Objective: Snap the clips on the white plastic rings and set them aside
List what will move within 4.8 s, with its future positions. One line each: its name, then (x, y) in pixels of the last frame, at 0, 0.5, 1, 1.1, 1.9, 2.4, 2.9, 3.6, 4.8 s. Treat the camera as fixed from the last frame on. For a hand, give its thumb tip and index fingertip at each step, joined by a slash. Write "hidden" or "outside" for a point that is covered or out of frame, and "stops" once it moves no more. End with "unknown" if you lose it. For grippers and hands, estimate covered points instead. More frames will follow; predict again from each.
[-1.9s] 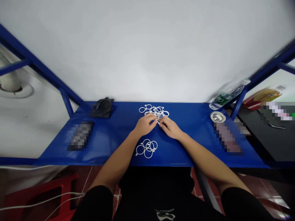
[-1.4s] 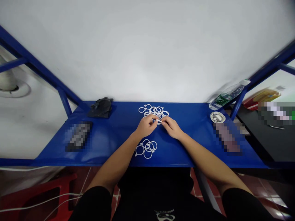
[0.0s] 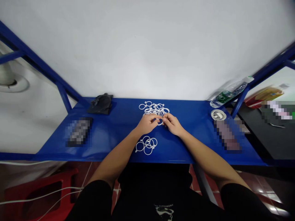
white plastic ring: (159, 122) (157, 120) (151, 116) (152, 116) (144, 104) (148, 107) hidden hidden hidden
white plastic ring: (147, 141) (147, 141) (147, 141) (147, 141) (149, 134) stops
white plastic ring: (150, 143) (150, 143) (150, 143) (150, 143) (151, 132) (151, 132) (153, 130) (157, 116) (153, 111)
white plastic ring: (153, 142) (153, 142) (153, 142) (153, 142) (155, 131) (154, 131) (156, 129) (164, 119) (162, 128)
left hand: (157, 120)/(162, 119) (152, 117)/(159, 117) (148, 114)/(155, 113) (148, 114)/(155, 113) (143, 106)/(143, 101) (150, 111)/(152, 106) (156, 125)/(155, 127) (157, 116)/(157, 119) (153, 113)/(154, 110)
right hand: (163, 118)/(163, 121) (158, 125)/(159, 126) (154, 142)/(150, 133) (156, 148)/(149, 137) (157, 133)/(154, 130) (157, 132)/(154, 130) (158, 131)/(158, 131) (165, 117)/(165, 121) (160, 132)/(161, 128)

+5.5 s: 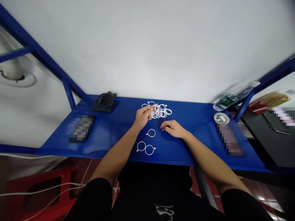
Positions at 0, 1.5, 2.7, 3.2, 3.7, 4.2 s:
white plastic ring: (151, 133) (151, 133) (153, 133) (158, 129) (159, 122) (162, 121)
white plastic ring: (164, 127) (162, 122) (162, 122) (164, 113) hidden hidden
left hand: (152, 110)/(155, 107) (148, 113)/(153, 113) (152, 131)/(152, 131) (156, 127)/(157, 128) (158, 120)/(159, 120) (161, 121)/(164, 120)
right hand: (165, 128)/(161, 129) (168, 127)/(160, 128) (166, 125)/(156, 119) (166, 118)/(161, 108) (160, 128)/(158, 122) (165, 121)/(163, 121)

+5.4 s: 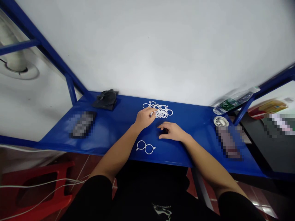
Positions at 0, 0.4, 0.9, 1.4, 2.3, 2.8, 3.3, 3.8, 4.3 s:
white plastic ring: (151, 114) (150, 113) (143, 111) (143, 111) (143, 111) hidden hidden hidden hidden
white plastic ring: (141, 145) (141, 145) (138, 144) (152, 131) (165, 124) (156, 111) (152, 112) hidden hidden
white plastic ring: (149, 149) (149, 149) (142, 153) (141, 153) (154, 135) (161, 127) (162, 126) (163, 120) hidden
left hand: (153, 112)/(157, 110) (154, 112)/(156, 110) (158, 118)/(158, 118) (157, 118)/(158, 118) (166, 129)/(170, 121) (158, 112)/(158, 109) (153, 110)/(156, 109) (151, 110)/(155, 108) (148, 111)/(151, 115)
right hand: (159, 138)/(157, 129) (156, 148)/(152, 140) (149, 153)/(137, 148) (153, 137)/(150, 136) (163, 122)/(165, 123) (159, 123)/(159, 121) (159, 128)/(158, 122) (163, 122)/(160, 122) (165, 124)/(160, 124)

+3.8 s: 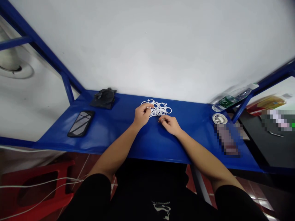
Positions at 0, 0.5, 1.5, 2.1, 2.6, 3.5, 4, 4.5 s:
pile of white plastic rings: (158, 109) (158, 109) (155, 108) (153, 107) (155, 107) (160, 110) (164, 113) (163, 112)
left hand: (149, 108)/(153, 107) (146, 109)/(149, 113) (148, 107)/(149, 105) (155, 117)/(151, 104) (155, 117)/(154, 106) (162, 116)/(159, 106) (157, 108)/(155, 105) (154, 108)/(154, 108)
right hand: (162, 120)/(159, 120) (163, 122)/(158, 122) (164, 108)/(160, 105) (156, 114)/(155, 103) (156, 115)/(156, 103) (159, 113)/(158, 106) (175, 113)/(175, 108) (171, 107)/(168, 104)

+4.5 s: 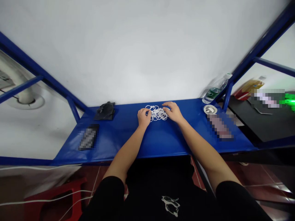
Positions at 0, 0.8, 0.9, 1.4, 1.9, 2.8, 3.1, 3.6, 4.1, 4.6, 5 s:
pile of white plastic rings: (157, 113) (152, 107) stops
white plastic ring: hidden hidden (157, 111) (156, 113) (156, 117) (158, 132) stops
white plastic ring: hidden hidden hidden hidden hidden hidden (159, 107) (154, 111) (155, 112) (155, 112) (151, 119)
left hand: (149, 111)/(150, 112) (157, 114)/(157, 113) (157, 114)/(156, 113) (156, 113)/(157, 115) (155, 115)/(155, 116) (159, 124)/(157, 122) (158, 121)/(157, 119) (156, 114)/(156, 115) (155, 114)/(155, 116) (155, 114)/(155, 117) (147, 113)/(146, 111)
right hand: (163, 108)/(161, 106) (158, 113)/(157, 113) (158, 113)/(156, 114) (158, 114)/(156, 114) (160, 112)/(158, 112) (160, 116)/(160, 116) (162, 110)/(160, 110) (157, 114)/(155, 113) (157, 114)/(157, 115) (157, 114)/(157, 115) (155, 120)/(155, 121)

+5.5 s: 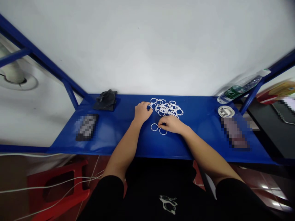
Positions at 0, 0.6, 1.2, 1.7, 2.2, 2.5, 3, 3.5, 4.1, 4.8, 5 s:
white plastic ring: hidden (161, 110) (162, 114) (162, 115) (159, 121) (158, 123) (155, 127) stops
white plastic ring: hidden hidden hidden hidden (175, 119) (175, 119) (167, 116) (166, 116) (158, 120) (154, 126) (154, 126)
white plastic ring: hidden hidden hidden hidden hidden hidden hidden hidden (180, 112) (172, 106) (164, 110)
left hand: (150, 108)/(151, 105) (157, 110)/(159, 105) (162, 111)/(164, 112) (162, 111)/(163, 112) (163, 122)/(163, 122) (166, 125)/(166, 124) (167, 115)/(165, 116) (164, 113)/(164, 113) (161, 120)/(160, 122) (164, 114)/(164, 111) (163, 110)/(163, 107)
right hand: (160, 125)/(159, 128) (163, 113)/(161, 111) (164, 111)/(164, 113) (164, 111)/(164, 112) (176, 110)/(175, 110) (173, 116)/(175, 116) (165, 114)/(167, 115) (164, 112)/(165, 113) (180, 107)/(181, 105) (174, 107)/(173, 108) (168, 111)/(167, 112)

